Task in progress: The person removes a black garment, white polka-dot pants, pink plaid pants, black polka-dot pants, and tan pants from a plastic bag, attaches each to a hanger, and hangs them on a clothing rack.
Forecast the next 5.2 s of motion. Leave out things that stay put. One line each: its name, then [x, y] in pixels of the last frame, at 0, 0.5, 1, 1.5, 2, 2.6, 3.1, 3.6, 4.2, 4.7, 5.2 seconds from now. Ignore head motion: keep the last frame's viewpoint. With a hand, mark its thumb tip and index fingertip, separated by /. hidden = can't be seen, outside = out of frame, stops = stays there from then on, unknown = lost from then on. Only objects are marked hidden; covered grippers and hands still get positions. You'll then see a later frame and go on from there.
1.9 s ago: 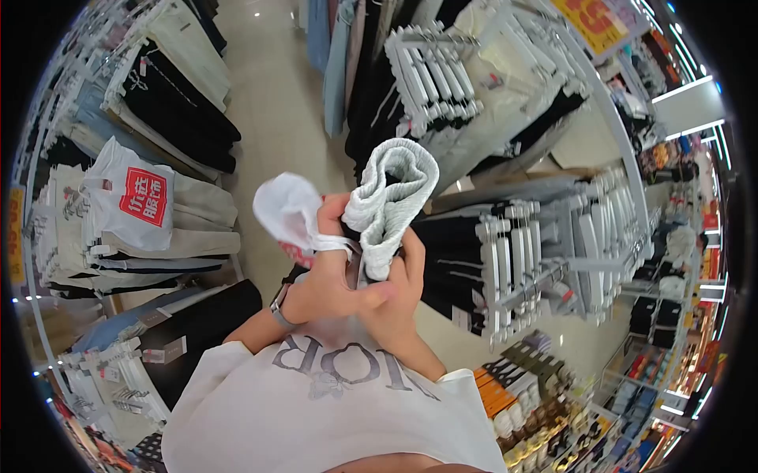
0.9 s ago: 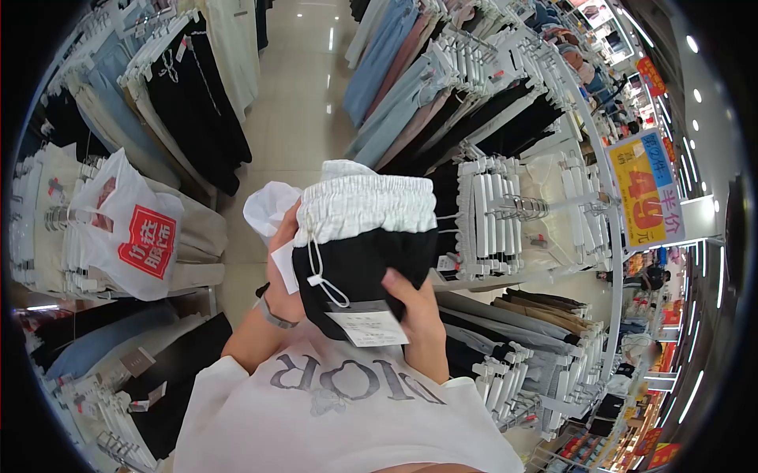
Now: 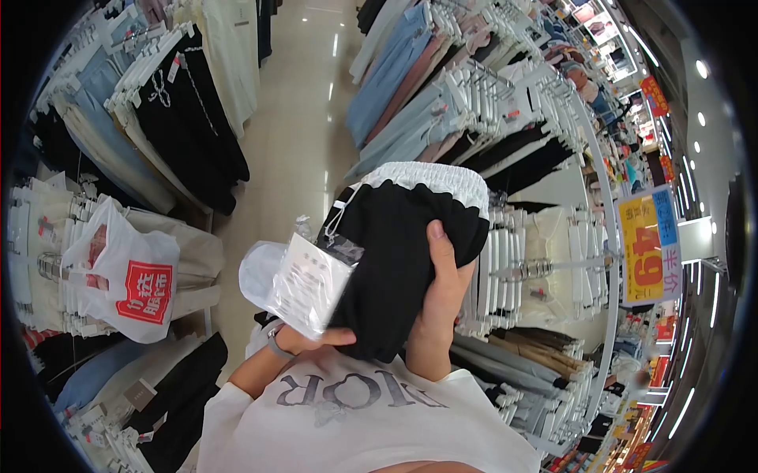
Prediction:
black pants with white waistband: [400, 254] [401, 128] [375, 116] [405, 79] [414, 70] [381, 50] [359, 23] [352, 92] [377, 12] [334, 19] [315, 33]
white plastic bag with red logo: [265, 272] [299, 158] [341, 61] [364, 32] [338, 63] [328, 40] [298, 12] [326, 5] outside outside outside
left hand: [349, 337]/[350, 283] [380, 250]/[385, 190] [407, 99]/[378, 70] [422, 78]/[406, 45] [393, 111]/[390, 67] [370, 80]/[368, 57] [356, 17]/[345, 19] [325, 6]/[330, 12] [324, 2]/[328, 9] outside outside
right hand: [432, 225]/[436, 203] [451, 74]/[440, 69] [391, 147]/[394, 164] [389, 118]/[401, 88] [424, 56]/[418, 58] [400, 25]/[394, 31] [335, 53]/[341, 42] [369, 84]/[357, 89] [381, 9]/[366, 12] [336, 7]/[326, 12] [318, 23]/[313, 22]

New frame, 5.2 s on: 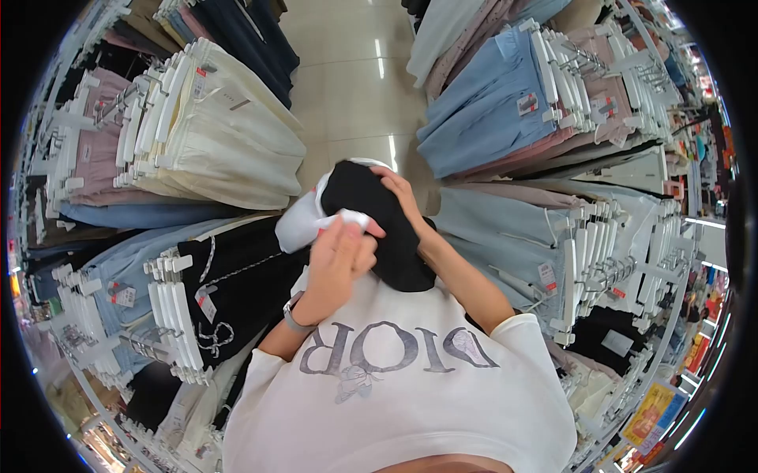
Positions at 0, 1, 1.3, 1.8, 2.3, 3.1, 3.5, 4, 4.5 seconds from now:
black pants with white waistband: [381, 222] [365, 183] [361, 172] [398, 47] hidden hidden hidden hidden hidden
white plastic bag with red logo: [308, 219] [345, 161] [366, 96] [379, 30] outside outside outside outside outside
left hand: [353, 226]/[377, 235] [376, 199]/[384, 210] [334, 107]/[347, 118] [346, 17]/[355, 21] outside outside outside outside outside
right hand: [379, 188]/[367, 174] [328, 180]/[329, 156] [377, 173]/[379, 160] [437, 69]/[440, 68] outside outside outside outside outside

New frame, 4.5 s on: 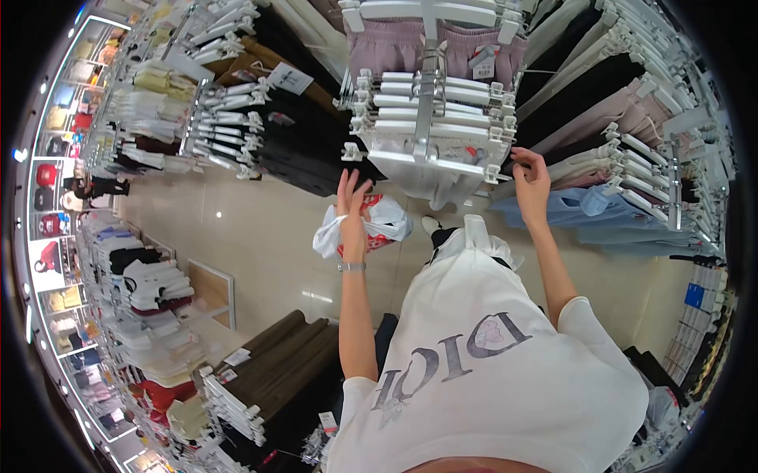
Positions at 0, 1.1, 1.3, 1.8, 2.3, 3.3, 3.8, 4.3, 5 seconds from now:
white plastic bag with red logo: [367, 225] [362, 181] [359, 194] [260, 257] [155, 315] [164, 334] [171, 344] [194, 363] [192, 376]
white polka-dot pants: [429, 175] [431, 192] [419, 205] [318, 216] [178, 238] [171, 263] [167, 277] [217, 298] [215, 337]
left hand: [357, 191]/[342, 172] [375, 175]/[376, 172] [353, 197]/[351, 189] [274, 233]/[270, 224] [163, 281]/[151, 268] [150, 312]/[155, 288] [163, 325]/[165, 302] [202, 358]/[198, 338] [190, 368]/[197, 352]
right hand: [515, 167]/[516, 156] [488, 197]/[486, 192] [467, 197]/[471, 191] [327, 201]/[330, 202] [153, 294]/[148, 275] [136, 290]/[140, 266] [133, 314]/[133, 291] [167, 250]/[170, 254] [185, 316]/[185, 303]

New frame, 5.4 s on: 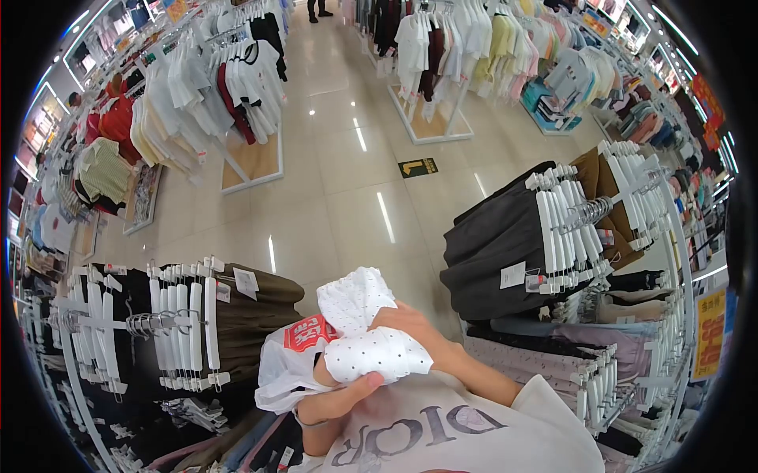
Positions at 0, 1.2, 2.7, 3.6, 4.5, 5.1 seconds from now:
black pants with white waistband: hidden hidden hidden [470, 126] [452, 258] [420, 378]
white plastic bag with red logo: [291, 357] [275, 350] [331, 293] [459, 143] [444, 202] [452, 350]
white polka-dot pants: [367, 331] [355, 309] [435, 270] [523, 241] [487, 292] [440, 344]
left hand: [369, 381]/[369, 350] [319, 347]/[308, 328] [386, 243]/[384, 230] [446, 113]/[445, 120] [450, 182]/[429, 172] [500, 341]/[484, 323]
right hand: [380, 364]/[366, 333] [392, 232]/[375, 236] [438, 259]/[432, 251] [510, 224]/[503, 232] [423, 170]/[426, 178] [384, 382]/[386, 379]

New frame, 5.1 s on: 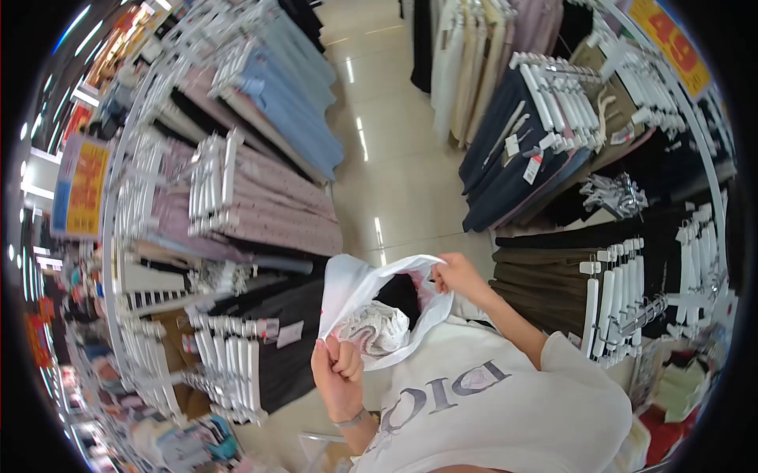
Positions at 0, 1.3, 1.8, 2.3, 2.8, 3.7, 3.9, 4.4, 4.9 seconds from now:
white plastic bag with red logo: [361, 302] [369, 163] [429, 125] [494, 103] [497, 87] [499, 94] stops
left hand: [320, 341]/[335, 362] [371, 146]/[364, 162] [429, 93]/[440, 92] [530, 53]/[533, 53] [543, 58]/[544, 59] [337, 17]/[336, 17] [323, 15]/[321, 16] outside outside
right hand: [432, 275]/[430, 277] [371, 171]/[369, 146] [435, 119]/[431, 115] [550, 75]/[538, 79] [556, 87]/[548, 87] [430, 37]/[426, 39] [410, 24]/[408, 26] [377, 2]/[379, 2] outside

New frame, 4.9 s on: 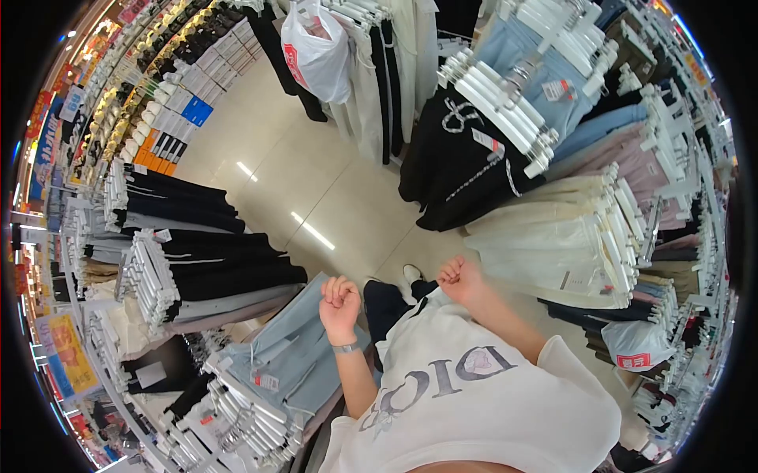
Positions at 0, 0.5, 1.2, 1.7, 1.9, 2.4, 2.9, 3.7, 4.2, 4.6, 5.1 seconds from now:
white plastic bag with red logo: [316, 53] [316, 53] [316, 53] [311, 47] [310, 40] [257, 59] [200, 81] [211, 56] [207, 44] [195, 36] [211, 45]
pink plaid pants: hidden [316, 26] [316, 26] [314, 27] [306, 19] [237, 47] [220, 44] [204, 41] [175, 36] [169, 35] [166, 50]
left hand: [326, 285]/[324, 294] [245, 171]/[242, 177] [266, 38]/[267, 33] [301, 19]/[299, 20] [287, 12]/[290, 18] [223, 35]/[238, 33] [179, 50]/[195, 43] [188, 38]/[196, 32] [187, 27]/[187, 26] [165, 31]/[177, 25] [171, 39]/[180, 38]
right hand: [451, 257]/[460, 265] [347, 177]/[355, 178] [330, 46]/[329, 42] [321, 4]/[323, 6] outside [235, 33]/[234, 30] [188, 58]/[190, 50] [200, 35]/[204, 33] outside/[201, 5] [170, 16]/[170, 19] [149, 40]/[154, 44]

